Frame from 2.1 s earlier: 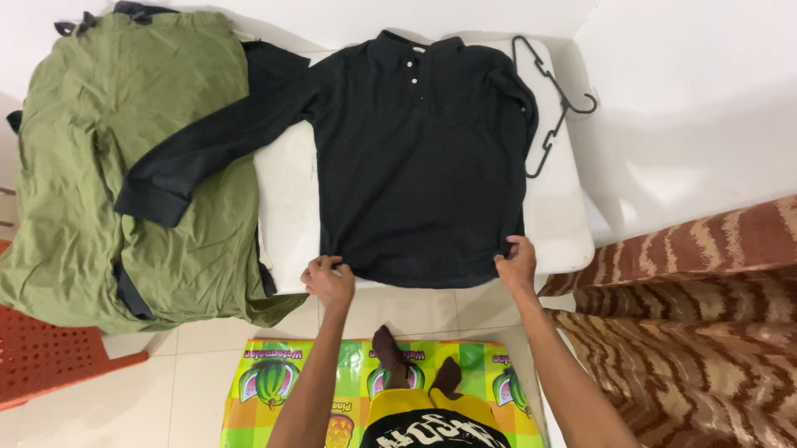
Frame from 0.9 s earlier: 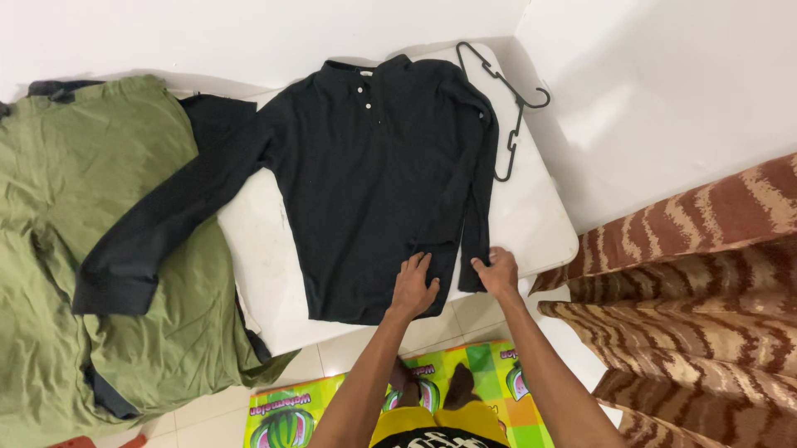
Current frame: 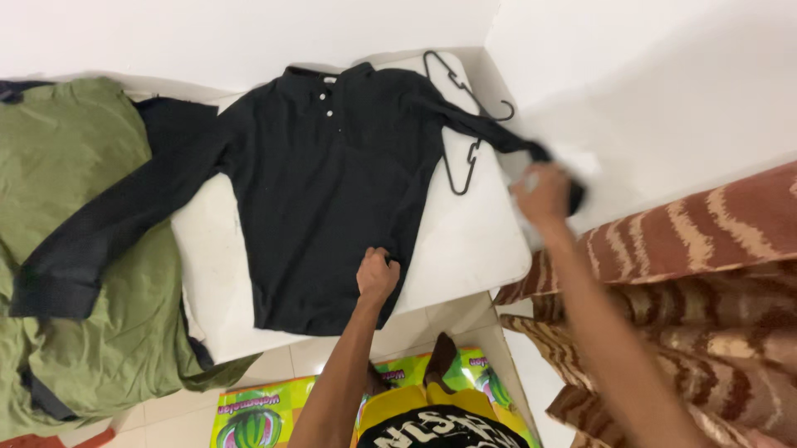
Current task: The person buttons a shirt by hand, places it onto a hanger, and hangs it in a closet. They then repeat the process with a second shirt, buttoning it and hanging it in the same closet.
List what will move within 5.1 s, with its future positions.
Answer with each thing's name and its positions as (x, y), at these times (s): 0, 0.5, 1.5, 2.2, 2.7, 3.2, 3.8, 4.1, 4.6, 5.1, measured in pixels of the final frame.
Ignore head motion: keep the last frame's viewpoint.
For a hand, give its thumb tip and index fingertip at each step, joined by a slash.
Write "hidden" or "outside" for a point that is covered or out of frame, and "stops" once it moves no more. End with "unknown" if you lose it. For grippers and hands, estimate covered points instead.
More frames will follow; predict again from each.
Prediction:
black long-sleeved buttoned shirt: (334, 199) (348, 198) (355, 196) (351, 200) (350, 199) (352, 193) (355, 192) (354, 188) (355, 181) (349, 172)
left hand: (395, 262)/(388, 253) (431, 265)/(429, 257) (276, 302)/(276, 287) (277, 318)/(273, 299) (307, 290)/(301, 270) (323, 234)/(318, 217) (318, 208)/(312, 197) (313, 176)/(302, 161) (291, 101)/(282, 85) (293, 84)/(286, 78)
right hand: (521, 185)/(531, 176) (450, 243)/(451, 246) (479, 244)/(488, 236) (410, 271)/(423, 241) (417, 264)/(424, 240) (383, 199)/(387, 188) (365, 185)/(367, 177) (350, 147)/(357, 129) (372, 96)/(384, 88) (382, 75)/(380, 66)

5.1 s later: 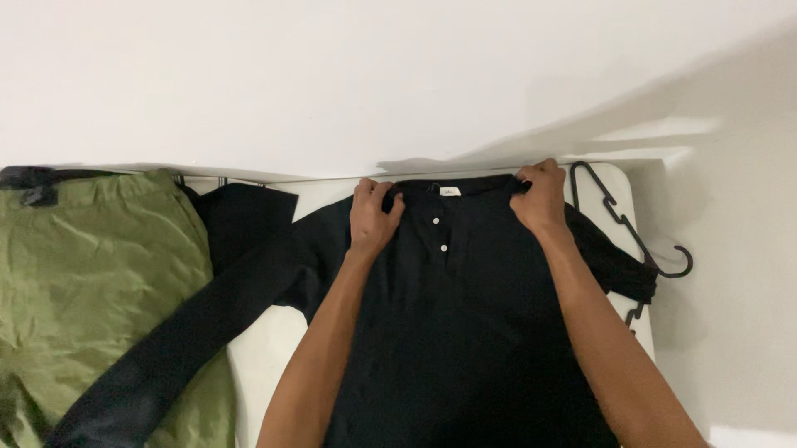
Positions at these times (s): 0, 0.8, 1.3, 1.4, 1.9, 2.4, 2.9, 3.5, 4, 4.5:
left hand: (399, 197)/(391, 184) (437, 259)/(436, 254) (451, 278)/(449, 266) (450, 275)/(449, 268) (450, 272)/(453, 270) (447, 273)/(453, 275) (454, 269)/(457, 277) (449, 277)/(443, 274) (442, 254)/(441, 248) (446, 248)/(447, 245)
right hand: (518, 194)/(517, 178) (452, 257)/(461, 257) (462, 273)/(458, 271) (464, 273)/(458, 271) (464, 274)/(461, 268) (461, 277)/(457, 270) (457, 276)/(459, 273) (460, 276)/(458, 273) (450, 246)/(459, 245) (463, 247)/(459, 243)

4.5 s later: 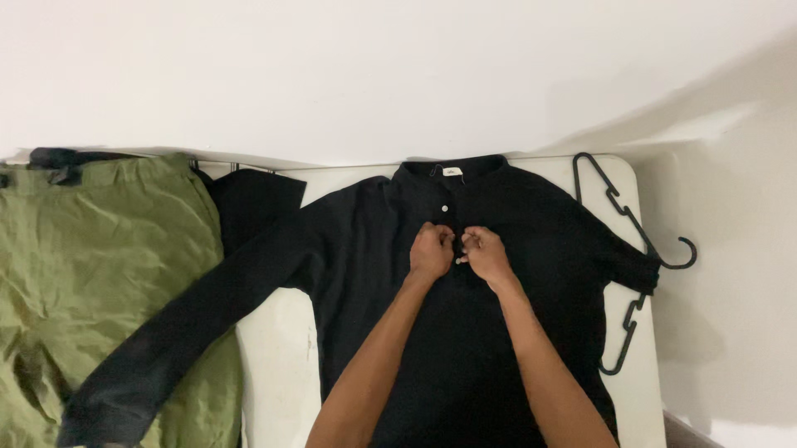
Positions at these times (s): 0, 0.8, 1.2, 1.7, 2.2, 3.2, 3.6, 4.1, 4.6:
left hand: (449, 237)/(450, 235) (452, 237)/(455, 237) (452, 235)/(449, 233) (450, 238)/(449, 235) (450, 239)/(444, 235) (447, 295)/(447, 264) (430, 313)/(426, 284) stops
right hand: (466, 237)/(462, 233) (464, 245)/(460, 239) (462, 245)/(458, 239) (459, 245)/(458, 243) (460, 240)/(461, 238) (456, 265)/(462, 241) (460, 270)/(463, 257) (459, 265)/(462, 258) (461, 263)/(466, 256)

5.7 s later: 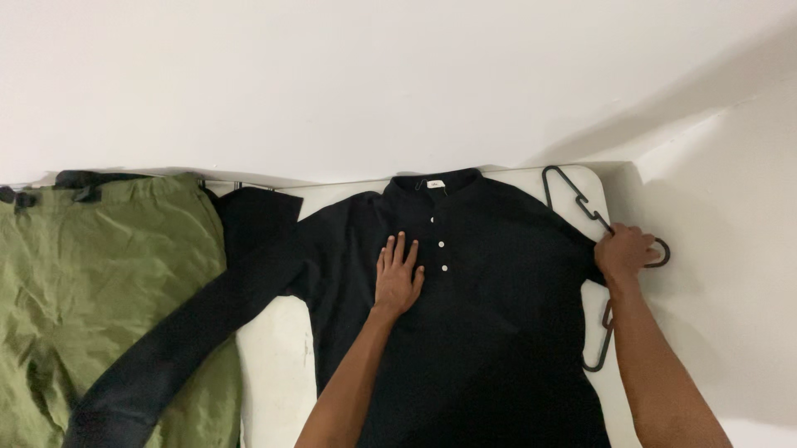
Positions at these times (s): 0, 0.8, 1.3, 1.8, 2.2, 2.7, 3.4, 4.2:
black plastic hanger: (604, 258) (620, 204) (530, 218) (447, 223) (461, 232) (501, 218) (541, 188) (518, 187)
left hand: (421, 268)/(413, 242) (413, 289)/(407, 259) (438, 246)/(420, 216) (396, 240)/(389, 242) (406, 236)/(398, 240) (411, 215)/(414, 227) (407, 203)/(409, 219) (405, 198)/(408, 216)
right hand: (606, 237)/(609, 231) (634, 186)/(636, 180) (491, 220)/(486, 209) (483, 226)/(488, 212) (497, 216)/(508, 227) (526, 203)/(540, 214) (583, 182)/(593, 195) (555, 184)/(562, 190)

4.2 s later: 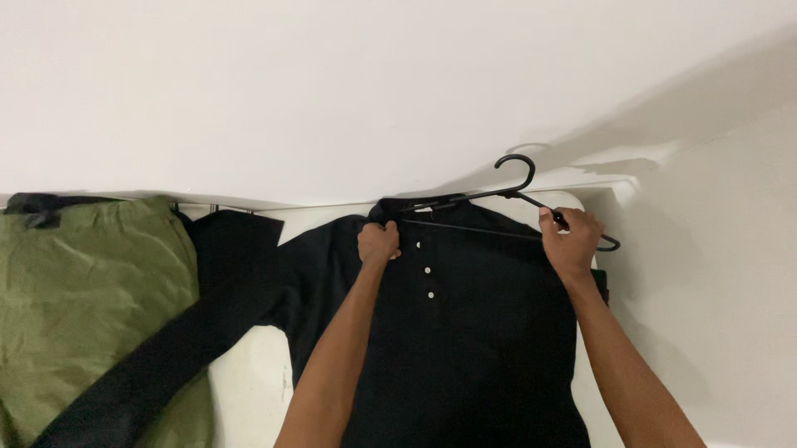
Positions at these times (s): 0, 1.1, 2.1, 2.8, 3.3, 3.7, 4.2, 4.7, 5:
black plastic hanger: (504, 215) (512, 215) (446, 236) (401, 239) (394, 238) (390, 230) (381, 229) (396, 230) (402, 231)
left hand: (390, 222)/(393, 241) (388, 233)/(381, 243) (406, 232)/(401, 242) (370, 232)/(368, 220) (376, 235)/(373, 224) (370, 221)/(365, 216) (364, 216)/(359, 214) (380, 221)/(375, 216) (389, 221)/(387, 221)
right hand: (541, 213)/(548, 218) (550, 210)/(557, 213) (465, 226)/(476, 225) (435, 237)/(432, 237) (450, 221)/(450, 227) (485, 235)/(486, 234) (487, 250)/(491, 248) (468, 241)/(482, 244) (461, 237)/(470, 237)

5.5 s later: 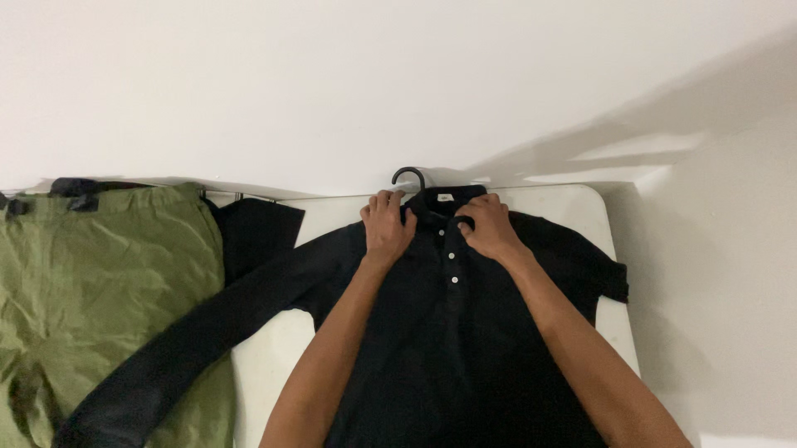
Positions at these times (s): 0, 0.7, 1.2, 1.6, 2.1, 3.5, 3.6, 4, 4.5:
black plastic hanger: (422, 218) (430, 221) (444, 216) (450, 213) stops
left hand: (410, 212)/(402, 196) (381, 218)/(381, 208) (399, 218)/(397, 210) (384, 223)/(376, 211) (439, 236)/(435, 229) (446, 232)/(445, 230) stops
right hand: (461, 228)/(459, 219) (462, 225)/(465, 211) (458, 222)/(460, 214) (468, 218)/(478, 207) (461, 220)/(470, 221) (463, 240)/(459, 236) stops

